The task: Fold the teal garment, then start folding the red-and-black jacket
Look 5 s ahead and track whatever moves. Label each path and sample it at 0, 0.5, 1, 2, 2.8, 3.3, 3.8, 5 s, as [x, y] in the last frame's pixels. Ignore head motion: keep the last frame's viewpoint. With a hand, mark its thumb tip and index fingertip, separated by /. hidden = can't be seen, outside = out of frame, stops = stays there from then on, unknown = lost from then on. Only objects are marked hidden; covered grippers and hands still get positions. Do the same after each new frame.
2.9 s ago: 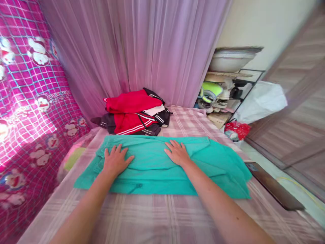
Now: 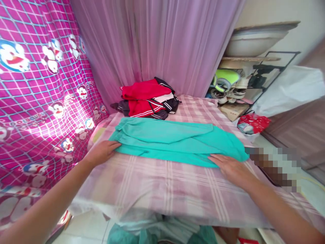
left hand: [116, 151]/[122, 146] [110, 156]/[116, 155] [113, 139]/[109, 142] [136, 128]/[136, 123] [136, 132]/[131, 126] [156, 129]/[154, 126] [140, 127]/[136, 122] [140, 128]/[138, 122]
right hand: [223, 167]/[207, 159] [227, 164]/[214, 159] [213, 156]/[204, 150] [191, 146]/[190, 140] [169, 132]/[170, 127] [196, 133]/[198, 129] [197, 134]/[198, 129] [194, 127]/[194, 124]

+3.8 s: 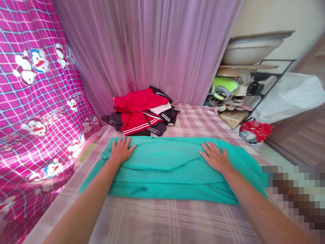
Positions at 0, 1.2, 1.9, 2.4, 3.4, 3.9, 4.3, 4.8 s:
teal garment: [173, 168] [173, 168] [166, 167] [169, 168] stops
left hand: [134, 145]/[129, 138] [134, 146]/[131, 138] [140, 151]/[139, 150] [140, 151]/[139, 150] [137, 147]/[138, 141] [137, 147]/[137, 140] [136, 147]/[137, 141] [126, 173]/[128, 162]
right hand: [201, 151]/[201, 144] [197, 143]/[196, 138] [160, 143]/[156, 139] [155, 144]/[149, 142] [163, 151]/[163, 143] [200, 143]/[201, 139] [190, 170]/[188, 158] [211, 170]/[209, 161]

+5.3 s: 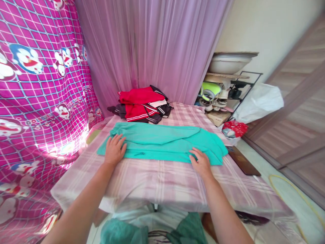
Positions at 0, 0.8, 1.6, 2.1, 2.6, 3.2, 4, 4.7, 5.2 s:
left hand: [126, 144]/[127, 139] [121, 154]/[121, 155] [113, 150]/[114, 149] [113, 149]/[113, 148] [113, 150]/[113, 149] [113, 149]/[113, 148] [113, 149]/[113, 149] [113, 150]/[113, 149] [111, 145]/[111, 145]
right hand: [191, 156]/[188, 152] [200, 160]/[196, 160] [200, 160]/[197, 160] [202, 162]/[197, 159] [220, 157]/[217, 153] [221, 156]/[222, 154] [226, 154]/[228, 150] [199, 144]/[202, 140] [164, 129]/[164, 125]

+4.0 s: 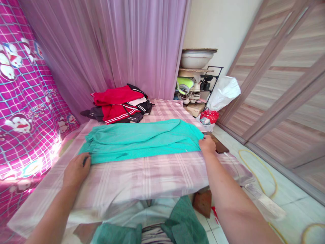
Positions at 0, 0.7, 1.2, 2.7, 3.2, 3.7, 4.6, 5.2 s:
left hand: [90, 157]/[91, 157] [90, 158]/[92, 157] [86, 153]/[88, 153] [117, 133]/[114, 128] [113, 132]/[108, 128] [129, 132]/[128, 127] [133, 134]/[131, 130] [133, 134]/[131, 129]
right hand: [202, 139]/[204, 136] [179, 135]/[182, 131] [145, 127]/[145, 123] [164, 122]/[163, 120] [164, 123]/[163, 121] [168, 121]/[167, 120] [176, 115]/[175, 112] [163, 124]/[164, 122]

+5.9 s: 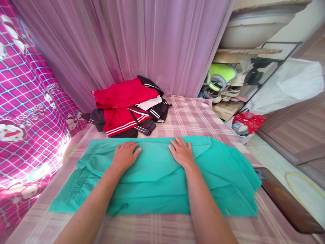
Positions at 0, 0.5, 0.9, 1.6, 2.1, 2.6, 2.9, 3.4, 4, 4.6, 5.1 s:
left hand: [140, 149]/[139, 145] [139, 139]/[138, 139] [137, 138]/[137, 137] [131, 146]/[128, 137] [117, 146]/[110, 138] [116, 147]/[107, 140] [116, 147]/[108, 140] [116, 147]/[108, 140] [116, 146]/[108, 140] [116, 147]/[107, 140] [113, 144]/[109, 136]

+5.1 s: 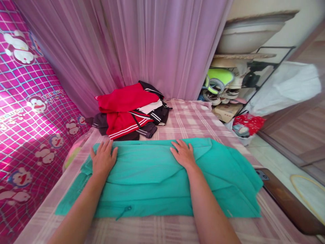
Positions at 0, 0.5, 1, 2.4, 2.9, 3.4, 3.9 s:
teal garment: [162, 178] [162, 178] [162, 178] [162, 178] [162, 178] [162, 178] [156, 180]
right hand: [171, 148]/[171, 143] [171, 147]/[171, 143] [172, 148]/[171, 143] [151, 168]/[152, 156] [153, 165]/[149, 154] [226, 168]/[222, 159] [243, 173]/[247, 165]

